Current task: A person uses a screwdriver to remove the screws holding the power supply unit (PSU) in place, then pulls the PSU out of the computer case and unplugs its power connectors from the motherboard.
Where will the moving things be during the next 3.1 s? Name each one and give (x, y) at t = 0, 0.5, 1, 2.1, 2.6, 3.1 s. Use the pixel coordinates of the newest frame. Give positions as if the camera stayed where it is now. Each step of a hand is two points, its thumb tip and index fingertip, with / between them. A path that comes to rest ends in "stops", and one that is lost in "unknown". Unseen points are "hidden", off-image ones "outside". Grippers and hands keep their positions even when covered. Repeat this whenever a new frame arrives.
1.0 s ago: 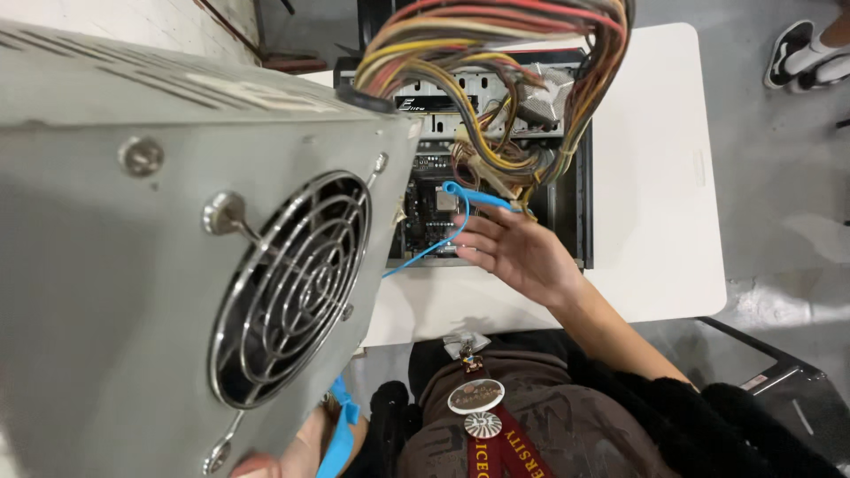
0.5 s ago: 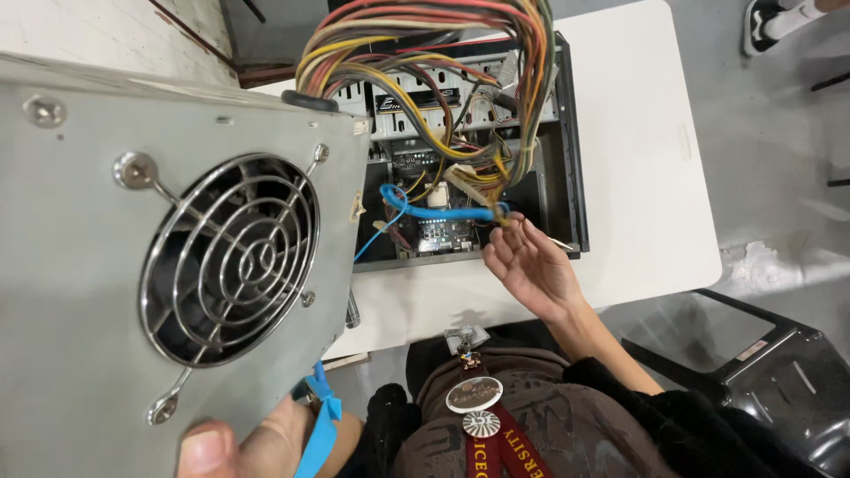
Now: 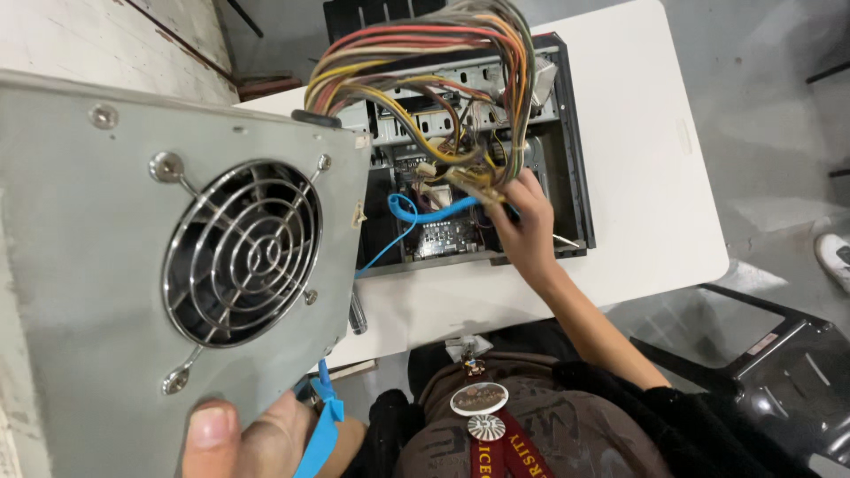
grey power supply unit with cables: (186, 259) (179, 270) (200, 268) (652, 163) (646, 158) (610, 166)
left hand: (225, 357)/(229, 418) (193, 462)/(152, 406) (270, 428)/outside (673, 192)/(625, 131) (631, 191)/(632, 126) (579, 202)/(595, 140)
right hand: (485, 203)/(494, 197) (580, 191)/(531, 193) (491, 107)/(444, 86) (766, 238)/(761, 219) (740, 233)/(723, 222) (701, 265)/(713, 263)

